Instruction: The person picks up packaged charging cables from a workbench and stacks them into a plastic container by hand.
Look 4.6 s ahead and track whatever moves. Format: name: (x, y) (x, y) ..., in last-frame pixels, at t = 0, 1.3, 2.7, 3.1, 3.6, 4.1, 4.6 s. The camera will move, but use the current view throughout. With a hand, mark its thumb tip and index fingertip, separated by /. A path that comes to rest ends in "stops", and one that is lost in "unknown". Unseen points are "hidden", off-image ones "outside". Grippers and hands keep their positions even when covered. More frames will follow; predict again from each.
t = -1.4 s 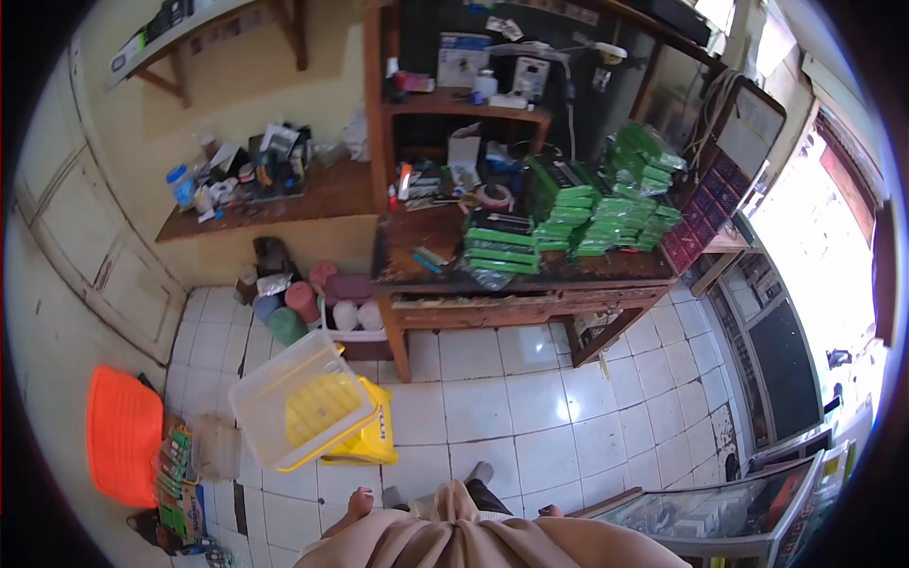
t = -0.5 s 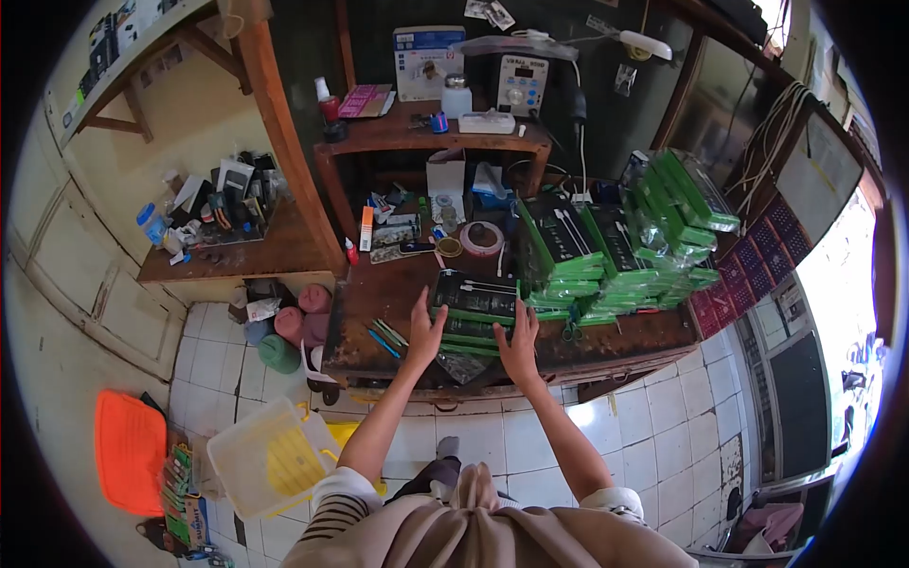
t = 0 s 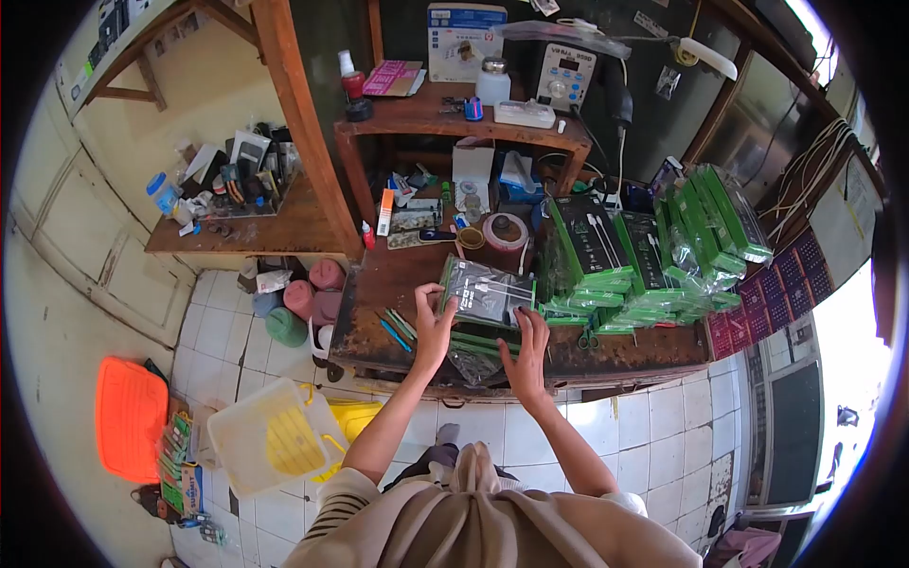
green and black cable package: (487, 294) (254, 435) (291, 414) (287, 408) stops
left hand: (452, 296)/(441, 289) (242, 452)/(222, 436) (291, 424)/(274, 412) (288, 418)/(273, 409) (280, 414)/(274, 415) (280, 419)/(279, 420) (258, 413)/(251, 399)
right hand: (505, 342)/(521, 312) (273, 446)/(259, 427) (306, 415)/(293, 404) (301, 415)/(288, 401) (303, 408)/(311, 405) (314, 404)/(322, 407) (353, 440)/(355, 423)

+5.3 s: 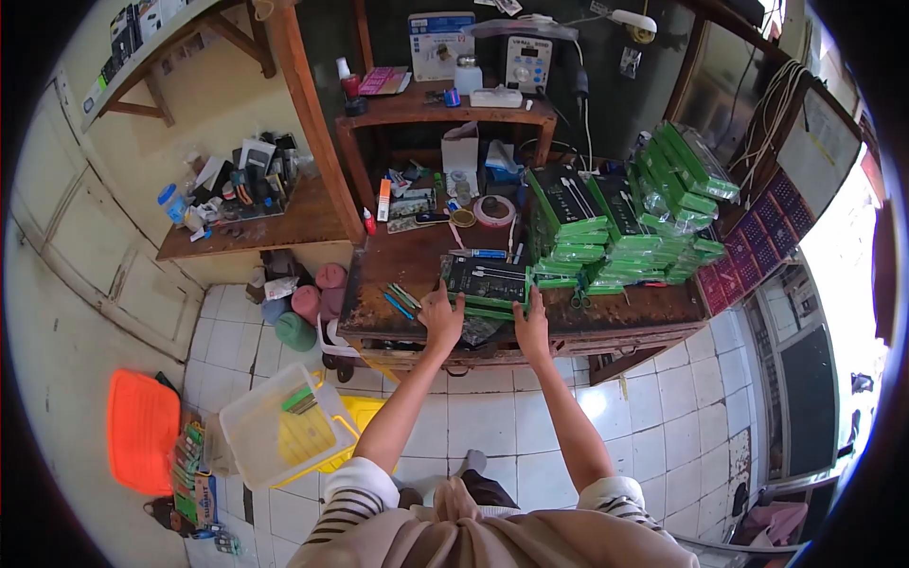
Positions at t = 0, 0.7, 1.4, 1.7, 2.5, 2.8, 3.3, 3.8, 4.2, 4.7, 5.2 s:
green and black cable package: (487, 283) (464, 294) (264, 397) (242, 419) (302, 411) stops
left hand: (460, 298)/(440, 281) (421, 315)/(395, 301) (246, 416)/(244, 396) (238, 434)/(234, 410) (295, 424)/(287, 414) (293, 417)/(277, 408) (299, 414)/(285, 403) (293, 418)/(270, 406) (283, 434)/(278, 425) (414, 476)/(415, 470) (462, 333)/(449, 312)
right hand: (517, 303)/(533, 285) (511, 319)/(523, 306) (288, 406)/(299, 368) (253, 426)/(218, 375) (313, 405)/(307, 397) (313, 401)/(307, 395) (308, 399)/(298, 389) (310, 409)/(299, 390) (327, 440)/(323, 429) (520, 479)/(517, 477) (549, 344)/(555, 325)

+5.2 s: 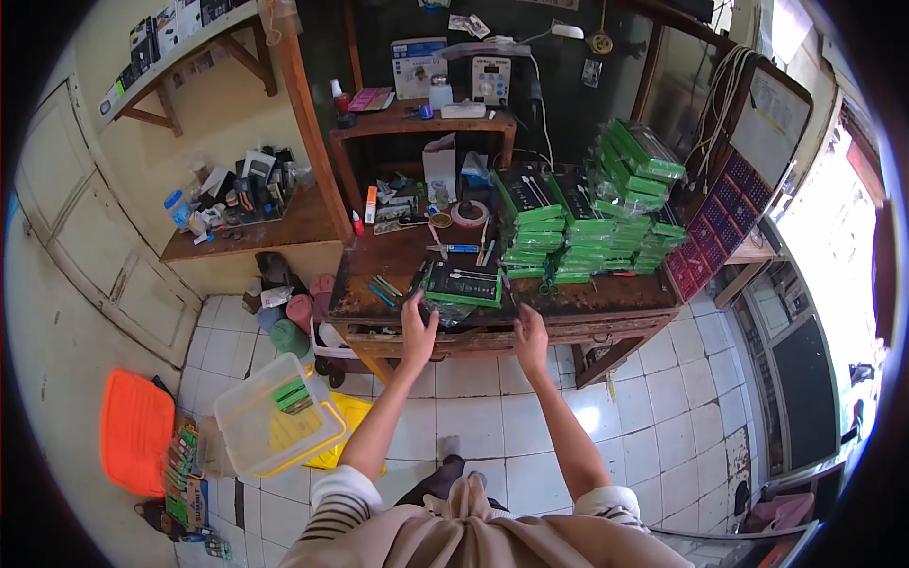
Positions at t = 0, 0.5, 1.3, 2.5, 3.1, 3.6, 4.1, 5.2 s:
green and black cable package: (464, 284) (466, 285) (442, 329) (247, 417) (282, 410) (289, 405) stops
left hand: (435, 312)/(423, 293) (443, 290)/(423, 282) (412, 334)/(397, 316) (246, 427)/(241, 412) (279, 420)/(272, 411) (289, 415)/(279, 408) (296, 413)/(282, 403) (271, 402)/(263, 392)
right hand: (516, 322)/(521, 306) (492, 298)/(506, 278) (477, 328)/(488, 299) (260, 427)/(246, 399) (299, 408)/(291, 401) (302, 401)/(298, 395) (306, 401)/(302, 396) (332, 416)/(323, 410)

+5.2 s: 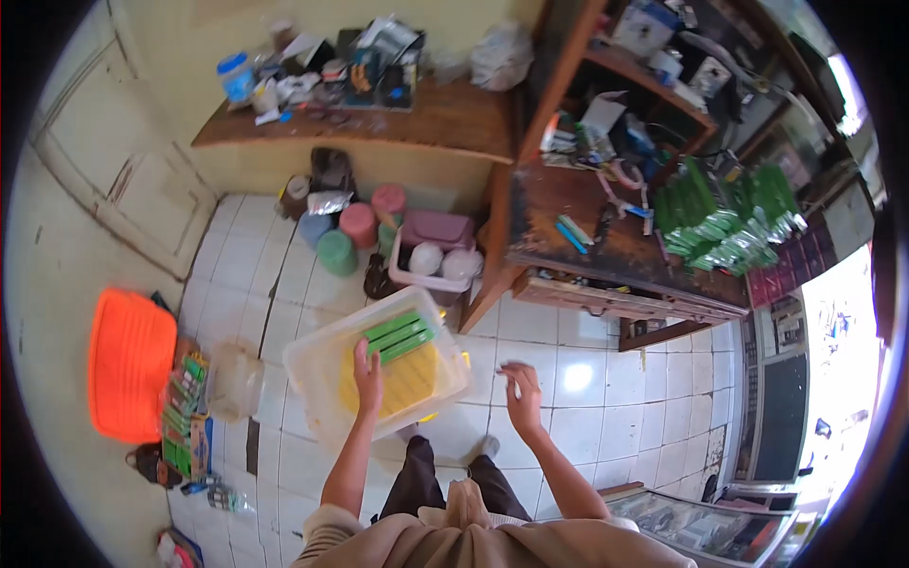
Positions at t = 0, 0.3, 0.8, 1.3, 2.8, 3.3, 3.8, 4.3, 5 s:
green and black cable package: (699, 196) (699, 196) (699, 196) (699, 196) (661, 264) (483, 332) (392, 358) (397, 357) (410, 356)
left hand: (380, 352)/(363, 336) (502, 440)/(508, 436) (530, 439)/(530, 436) (691, 323)/(694, 313) (673, 250)/(625, 231) (473, 331)/(429, 317) (386, 374)/(366, 362) (390, 368)/(376, 360) (387, 360)/(370, 352)
right hand: (512, 379)/(503, 372) (567, 448)/(561, 449) (601, 480)/(599, 475) (703, 316)/(699, 309) (672, 251)/(663, 231) (518, 339)/(508, 309) (421, 357)/(407, 345) (416, 352)/(404, 340) (418, 358)/(426, 363)

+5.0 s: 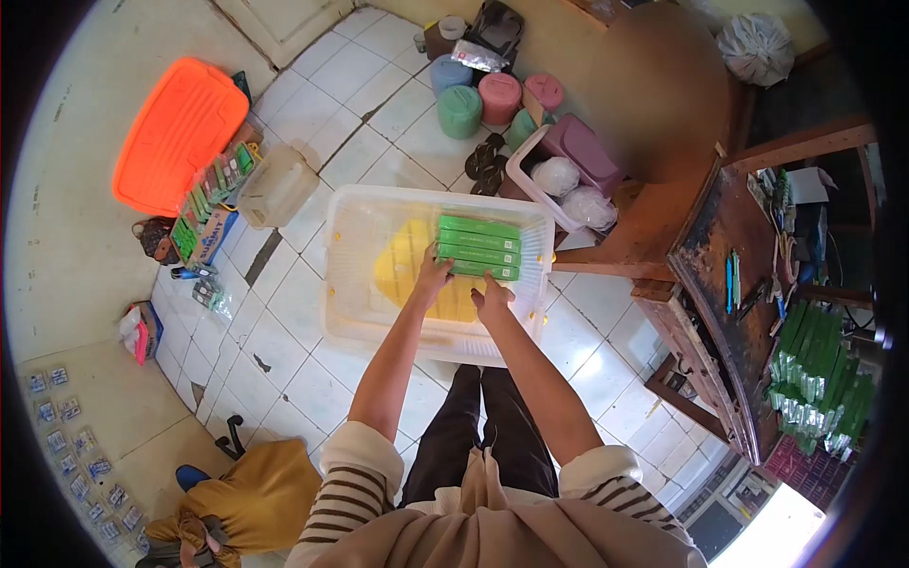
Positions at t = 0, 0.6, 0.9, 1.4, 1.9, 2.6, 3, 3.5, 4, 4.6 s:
green and black cable package: (821, 347) (821, 347) (821, 347) (821, 347) (821, 347) (826, 350) (825, 361) (835, 383) (808, 425) (667, 458)
left hand: (453, 260)/(439, 239) (449, 258)/(423, 233) (494, 349)/(485, 325) (762, 438)/(772, 428) (821, 363)/(824, 337) (820, 353)/(817, 344) (820, 363)/(815, 349) (824, 410)/(833, 371) (781, 463)/(804, 415) (674, 526)/(754, 440)
right hand: (485, 277)/(490, 286) (482, 280)/(485, 266) (588, 412)/(585, 399) (778, 459)/(791, 451) (815, 391)/(830, 384) (818, 399)/(825, 394) (816, 404)/(821, 404) (826, 422)/(845, 422) (828, 451)/(853, 415) (680, 455)/(702, 419)

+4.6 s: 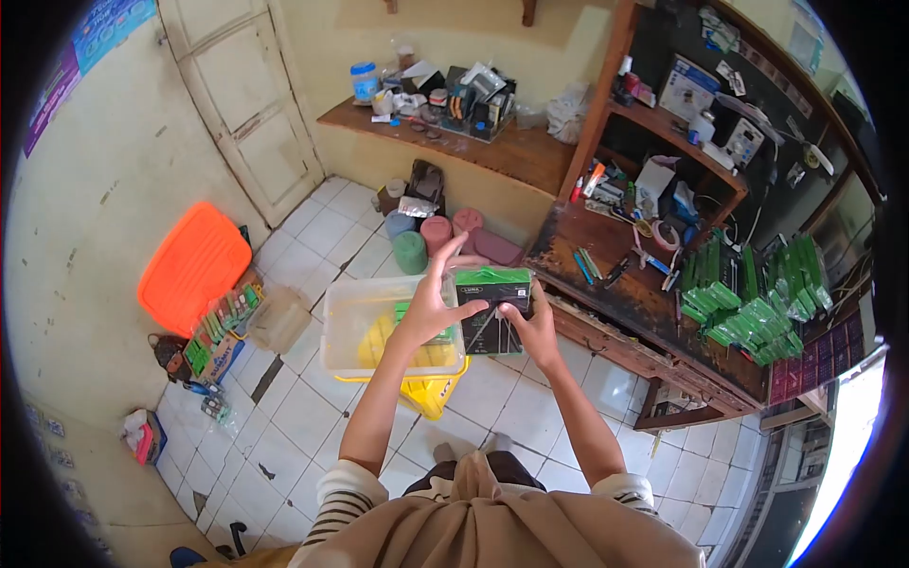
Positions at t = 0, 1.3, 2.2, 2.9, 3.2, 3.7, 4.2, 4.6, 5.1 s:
green and black cable package: (493, 308) (424, 346) stops
green and black cable package: (810, 273) (810, 273) (810, 273) (810, 273) (810, 273) (810, 273) (808, 269) (811, 262) (783, 298)
left hand: (490, 311)/(465, 236) (410, 350)/(398, 344) (409, 347)/(399, 343) (402, 348)/(400, 341) (487, 433)/(495, 429) (701, 418)/(709, 412) (819, 275)/(808, 248) (826, 274)/(815, 242) (809, 326)/(795, 274)
right hand: (498, 303)/(511, 288) (423, 344)/(419, 334) (438, 361)/(441, 353) (488, 376)/(487, 371) (546, 492)/(544, 490) (719, 430)/(722, 426) (835, 293)/(832, 291) (826, 283)/(830, 277) (809, 334)/(817, 322)

